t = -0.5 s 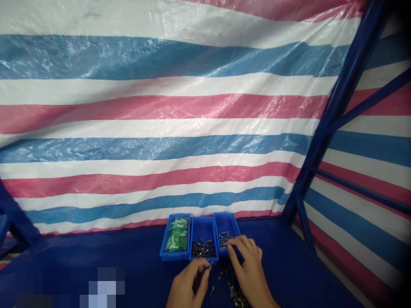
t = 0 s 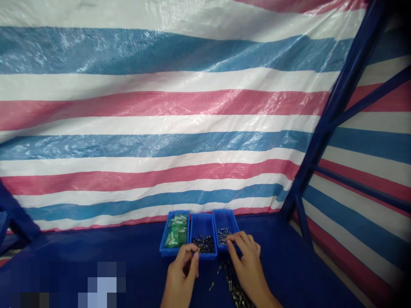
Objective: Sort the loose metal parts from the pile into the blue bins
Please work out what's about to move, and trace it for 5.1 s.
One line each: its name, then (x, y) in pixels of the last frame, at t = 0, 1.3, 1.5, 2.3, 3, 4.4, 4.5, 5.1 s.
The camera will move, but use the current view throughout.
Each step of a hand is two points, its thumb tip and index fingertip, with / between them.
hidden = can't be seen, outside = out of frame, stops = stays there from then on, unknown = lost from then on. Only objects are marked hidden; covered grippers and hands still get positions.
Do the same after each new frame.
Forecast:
small dark metal nut: hidden (213, 279) (215, 282) (213, 272) (209, 267) (196, 247) hidden hidden
left hand: (198, 253)/(198, 252) (210, 282)/(208, 280) (209, 280)/(211, 281) (210, 274)/(212, 275) (207, 272)/(209, 269) (196, 250)/(196, 245) (196, 249)/(196, 246) (223, 303)/(223, 276)

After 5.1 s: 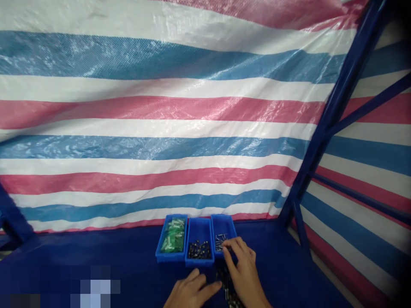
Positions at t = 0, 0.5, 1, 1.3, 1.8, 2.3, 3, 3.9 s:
small dark metal nut: hidden hidden hidden hidden hidden (210, 285) (205, 280) (197, 260)
left hand: outside/(219, 285) (210, 295)/(207, 284) (208, 289)/(208, 287) (202, 284)/(209, 278) (206, 284)/(206, 286) (209, 290)/(207, 288) (206, 283)/(206, 277) (196, 267)/(195, 259)

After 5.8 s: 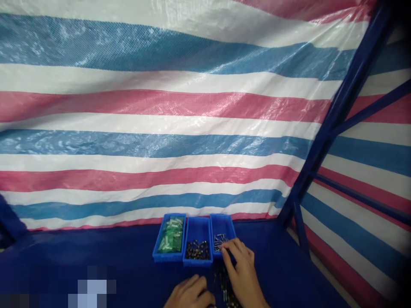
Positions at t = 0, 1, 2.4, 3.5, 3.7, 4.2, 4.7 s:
small silver screw: hidden (224, 305) (206, 274) (210, 273) (212, 266) (218, 255) (217, 254)
left hand: (216, 307)/(209, 302) outside/(222, 298) (204, 277)/(207, 276) (206, 282)/(211, 278) (205, 279)/(207, 274) (210, 288)/(214, 288) (209, 290)/(216, 287)
right hand: (224, 249)/(220, 250) (223, 249)/(219, 250) (221, 255)/(216, 251) (213, 275)/(206, 276) (216, 267)/(211, 271) (222, 259)/(218, 258) (221, 260)/(216, 259)

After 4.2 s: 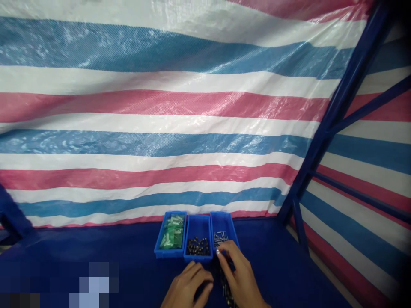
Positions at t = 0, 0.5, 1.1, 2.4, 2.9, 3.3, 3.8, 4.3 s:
left hand: (210, 282)/(213, 283) (209, 285)/(216, 282) (208, 290)/(218, 283) (217, 301)/(219, 286) (220, 307)/(218, 288) (220, 307)/(219, 287) outside/(221, 287) (215, 307)/(221, 286)
right hand: (222, 255)/(218, 254) (221, 256)/(215, 255) (222, 255)/(219, 259) (221, 252)/(213, 250) (223, 247)/(219, 245) stops

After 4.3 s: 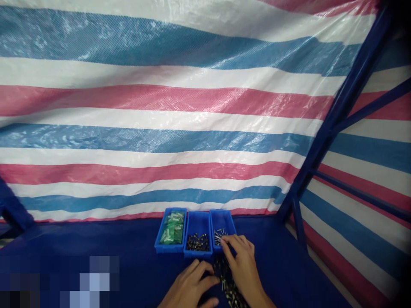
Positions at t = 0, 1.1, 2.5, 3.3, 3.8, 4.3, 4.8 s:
small dark metal nut: hidden hidden hidden hidden hidden (210, 281) (201, 259)
left hand: (214, 302)/(220, 282) (214, 294)/(221, 283) (224, 306)/(222, 296) outside/(231, 307) (215, 291)/(217, 287) (209, 280)/(214, 280) (199, 263)/(200, 260)

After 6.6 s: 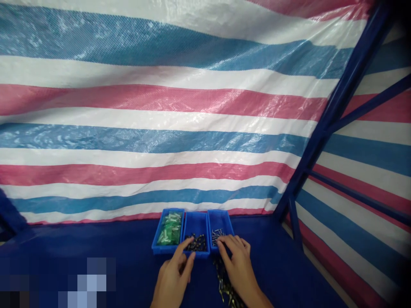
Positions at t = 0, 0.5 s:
left hand: (193, 254)/(193, 238) (222, 306)/(223, 281)

